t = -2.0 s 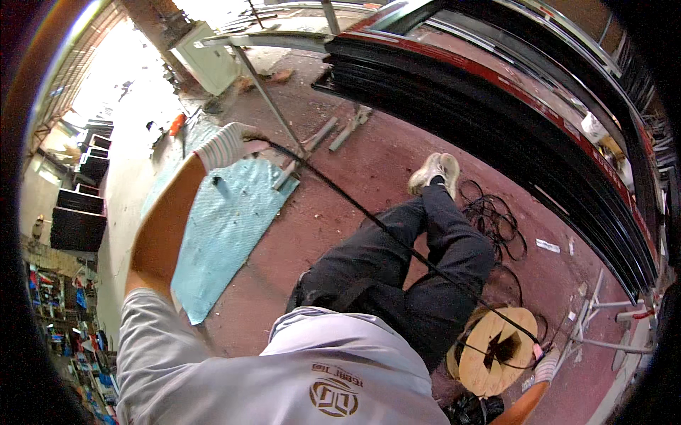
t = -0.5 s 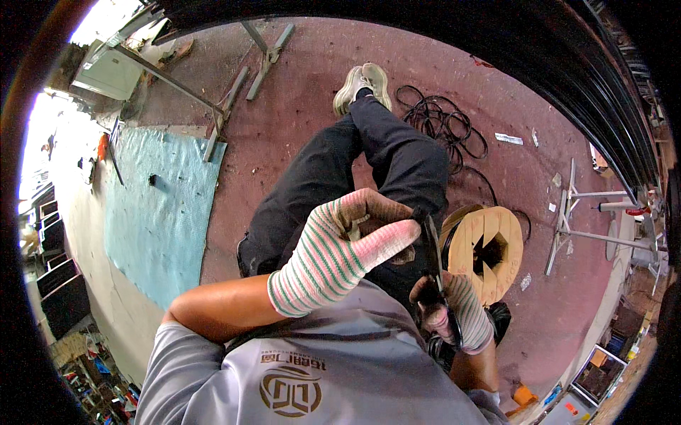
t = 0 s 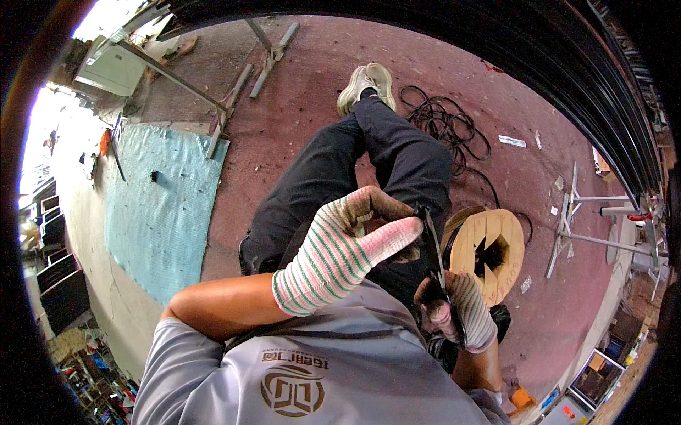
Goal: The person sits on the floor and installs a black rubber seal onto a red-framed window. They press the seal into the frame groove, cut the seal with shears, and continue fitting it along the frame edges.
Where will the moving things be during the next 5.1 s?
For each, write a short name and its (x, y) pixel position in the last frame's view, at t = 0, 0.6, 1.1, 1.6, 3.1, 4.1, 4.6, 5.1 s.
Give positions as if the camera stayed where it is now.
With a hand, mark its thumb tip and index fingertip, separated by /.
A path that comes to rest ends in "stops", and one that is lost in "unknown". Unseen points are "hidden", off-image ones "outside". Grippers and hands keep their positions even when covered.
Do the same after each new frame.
black rubber seal strip: (418, 216) (419, 217) (418, 219) (416, 220) (410, 226) (409, 219) (410, 218) (395, 214)
metal shears: (441, 271) (440, 273) (440, 275) (437, 273) (428, 280) (428, 275) (442, 264) (451, 245)
left hand: (411, 223)/(407, 220) (412, 227)/(408, 226) (412, 228)/(407, 226) (409, 224)/(404, 227) (404, 234)/(399, 234) (405, 227)/(402, 228) (404, 223)/(402, 223) (376, 211)/(386, 205)
right hand: (426, 309)/(421, 297) (419, 312)/(422, 300) (421, 313)/(419, 301) (412, 313)/(412, 304) (422, 303)/(401, 302) (402, 310)/(404, 303) (427, 293)/(406, 282) (435, 246)/(432, 251)

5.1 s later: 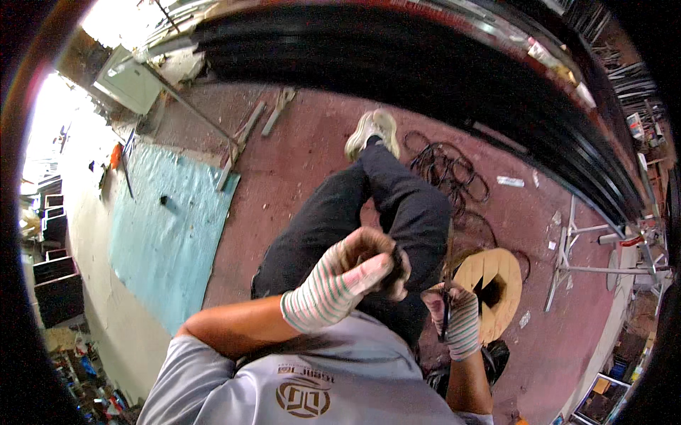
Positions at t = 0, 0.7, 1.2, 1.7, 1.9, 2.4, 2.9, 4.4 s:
black rubber seal strip: (397, 260) (380, 258) (369, 216) (532, 27) (543, 40) (583, 238) (489, 233) (494, 231)
metal shears: (447, 285) (453, 160) hidden hidden hidden hidden hidden hidden
red and black window frame: (468, 69) (468, 69) (468, 69) (443, 63) (480, 76) (497, 108) (464, 63) outside
left hand: (382, 258)/(389, 253) (360, 260)/(375, 247) (338, 198)/(348, 183) (251, 89)/(272, 77) (236, 55)/(276, 44) (351, 96)/(368, 101) (469, 316)/(503, 237) (486, 292)/(504, 279)
right hand: (432, 286)/(430, 291) (409, 158)/(417, 150) (379, 231)/(384, 213) (538, 61)/(544, 63) (555, 67)/(560, 77) (631, 157)/(622, 157) (425, 113)/(436, 83) (382, 54)/(383, 10)

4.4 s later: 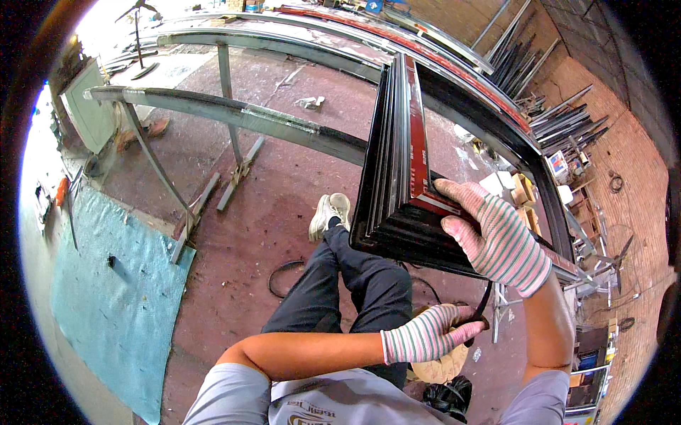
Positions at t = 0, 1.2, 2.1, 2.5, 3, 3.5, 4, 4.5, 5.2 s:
black rubber seal strip: (484, 300) (484, 299) (480, 295) (473, 294) (459, 289) (454, 286) (452, 283) (452, 286) (466, 255)
red and black window frame: (479, 212) (479, 212) (479, 212) (479, 212) (479, 212) (470, 211) (469, 209) (470, 211) (498, 226)
left hand: (475, 330)/(480, 322) (486, 330)/(483, 333) (481, 327)/(479, 328) (472, 322)/(474, 314) (365, 253)/(375, 232) (408, 183)/(422, 134) (410, 186)/(428, 135) (413, 179)/(425, 143) (465, 217)/(452, 201)
right hand: (447, 223)/(443, 184) (424, 209)/(440, 190) (438, 224)/(455, 199) (437, 222)/(455, 196) (454, 242)/(463, 207) (458, 234)/(460, 225) (457, 234)/(459, 222) (455, 238)/(456, 222) (529, 280)/(533, 264)

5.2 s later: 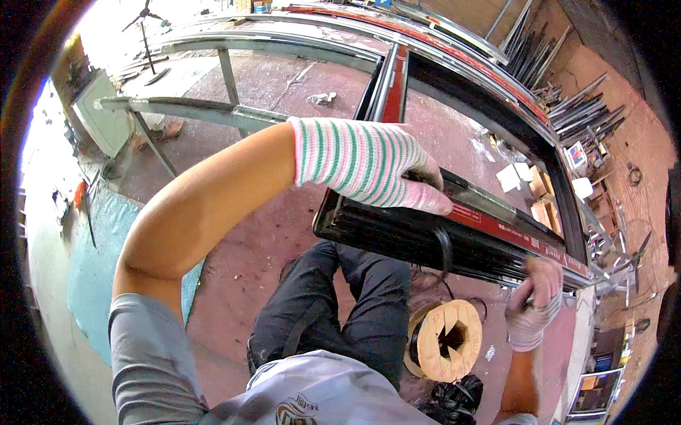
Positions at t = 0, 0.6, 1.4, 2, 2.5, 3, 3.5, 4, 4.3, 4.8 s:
black rubber seal strip: (445, 250) (422, 251) (502, 306) (509, 313) (509, 311) (508, 311) (508, 309) (504, 310) (499, 305) (491, 298)
red and black window frame: (479, 218) (508, 234) (514, 237) (515, 237) (512, 236) (512, 239) (511, 239) (481, 223) (467, 216) (453, 200)
left hand: (439, 207)/(431, 190) (435, 202)/(418, 182) (458, 228)/(444, 194) (441, 224)/(427, 191) (427, 216)/(418, 181) (429, 215)/(420, 181) (417, 201)/(415, 179) (383, 133)/(380, 135) (352, 144)/(369, 132) (373, 233)/(368, 157)
right hand: (525, 280)/(528, 261) (429, 302)/(412, 300) (517, 259)/(526, 245) (520, 257)/(530, 245) (523, 256)/(533, 246) (525, 256)/(534, 245) (524, 256)/(533, 244) (524, 256)/(533, 242) (518, 257)/(528, 239) (512, 259)/(523, 242)

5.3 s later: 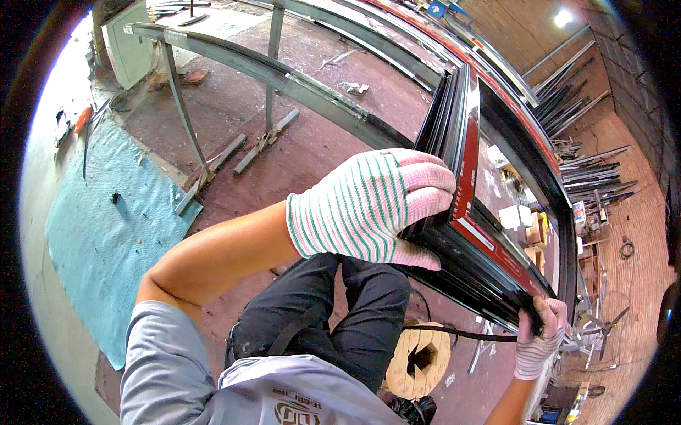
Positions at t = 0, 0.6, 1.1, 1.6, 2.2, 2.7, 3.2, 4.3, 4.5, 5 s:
black rubber seal strip: (495, 337) (498, 344) (507, 355) (516, 358) (519, 352) (514, 349) (514, 354) (516, 350) stops
red and black window frame: (500, 250) (507, 268) (525, 287) (521, 279) (510, 249) (498, 238) stops
left hand: (428, 265)/(458, 203) (475, 282)/(490, 238) (516, 295)/(507, 259) (505, 272)/(500, 244) (409, 156)/(413, 133) (450, 201)/(441, 164) (471, 228)/(464, 183) (505, 251)/(477, 208) (516, 268)/(484, 216) (513, 258)/(482, 213)
right hand: (523, 313)/(539, 301) (522, 316)/(538, 305) (522, 317)/(538, 299) (543, 332)/(561, 316) (540, 320)/(557, 308) (547, 314)/(558, 305) stops

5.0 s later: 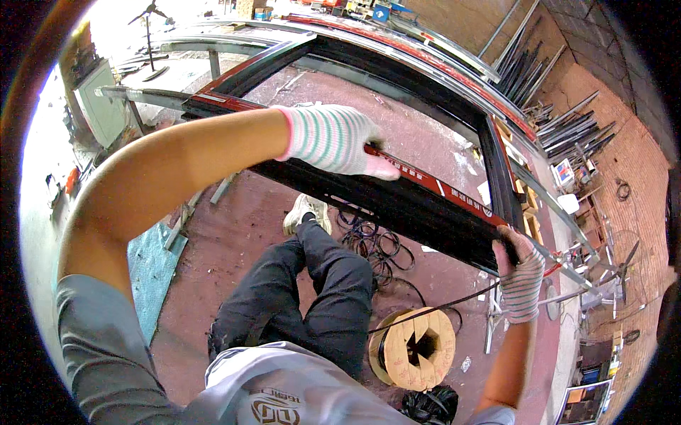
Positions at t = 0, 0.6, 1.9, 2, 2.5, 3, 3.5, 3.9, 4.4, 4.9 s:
red and black window frame: (394, 170) (385, 166) (369, 156) (366, 157) (366, 157) (369, 158) (364, 155) (361, 152) (361, 151) (367, 144)
left hand: (395, 177)/(361, 152) (383, 169)/(350, 149) (312, 145)/(316, 125) (299, 138)/(304, 118) (310, 142)/(298, 120) (291, 134)/(287, 115) (243, 120)/(253, 103) (280, 130)/(288, 115) (203, 88)/(211, 66) (373, 190)/(371, 140)
right hand: (499, 243)/(504, 229) (501, 246)/(507, 228) (503, 247)/(510, 228) (501, 245)/(508, 225) (500, 244)/(507, 225) (503, 247)/(507, 228) (503, 247)/(508, 227) (507, 247)/(512, 226) (506, 243)/(510, 222) (514, 242)/(518, 225)

